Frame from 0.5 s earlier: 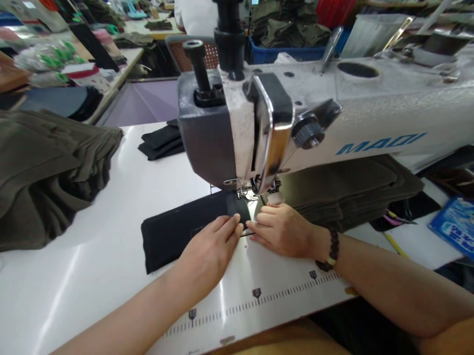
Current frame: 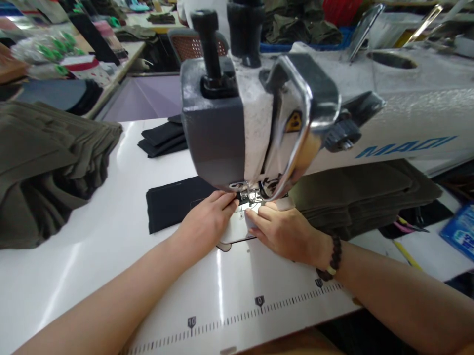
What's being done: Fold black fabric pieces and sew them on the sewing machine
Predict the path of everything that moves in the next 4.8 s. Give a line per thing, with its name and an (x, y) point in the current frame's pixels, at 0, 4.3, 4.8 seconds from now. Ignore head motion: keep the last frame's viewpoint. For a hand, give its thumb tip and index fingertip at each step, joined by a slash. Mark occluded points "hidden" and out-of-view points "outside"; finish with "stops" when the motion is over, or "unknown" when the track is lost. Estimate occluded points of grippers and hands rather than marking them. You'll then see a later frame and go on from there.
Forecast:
folded black fabric piece: (189, 201) (155, 169) (155, 169)

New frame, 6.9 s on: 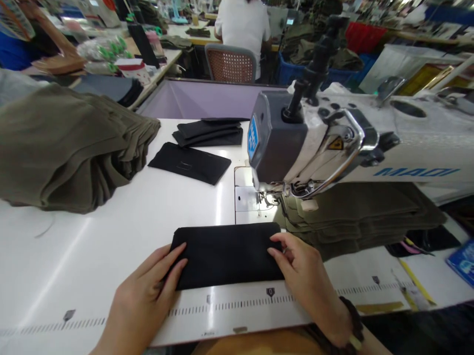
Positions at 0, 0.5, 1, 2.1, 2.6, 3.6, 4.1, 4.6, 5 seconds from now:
olive and black fabric piece: (227, 255) (223, 262) (224, 262) (248, 257) (240, 247) (219, 243) (239, 203) stops
left hand: (183, 267)/(184, 246) (173, 276)/(184, 257) unknown
right hand: (273, 248)/(270, 241) (274, 251)/(268, 245) (274, 249)/(269, 242) (270, 250)/(270, 240) (270, 249)/(257, 237) (230, 279)/(230, 243) (263, 250)/(253, 238) (269, 235)/(268, 222) (268, 234)/(265, 219)

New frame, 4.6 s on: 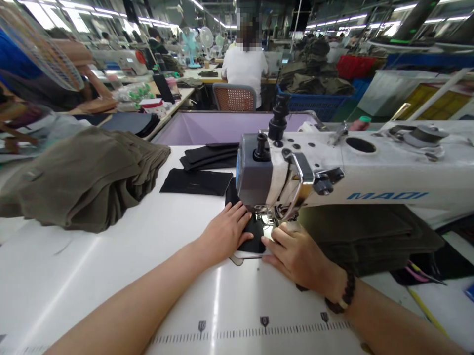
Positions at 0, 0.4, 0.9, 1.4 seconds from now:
left hand: (253, 235)/(251, 216) (253, 233)/(249, 221) (253, 233)/(249, 220) (255, 247)/(254, 244)

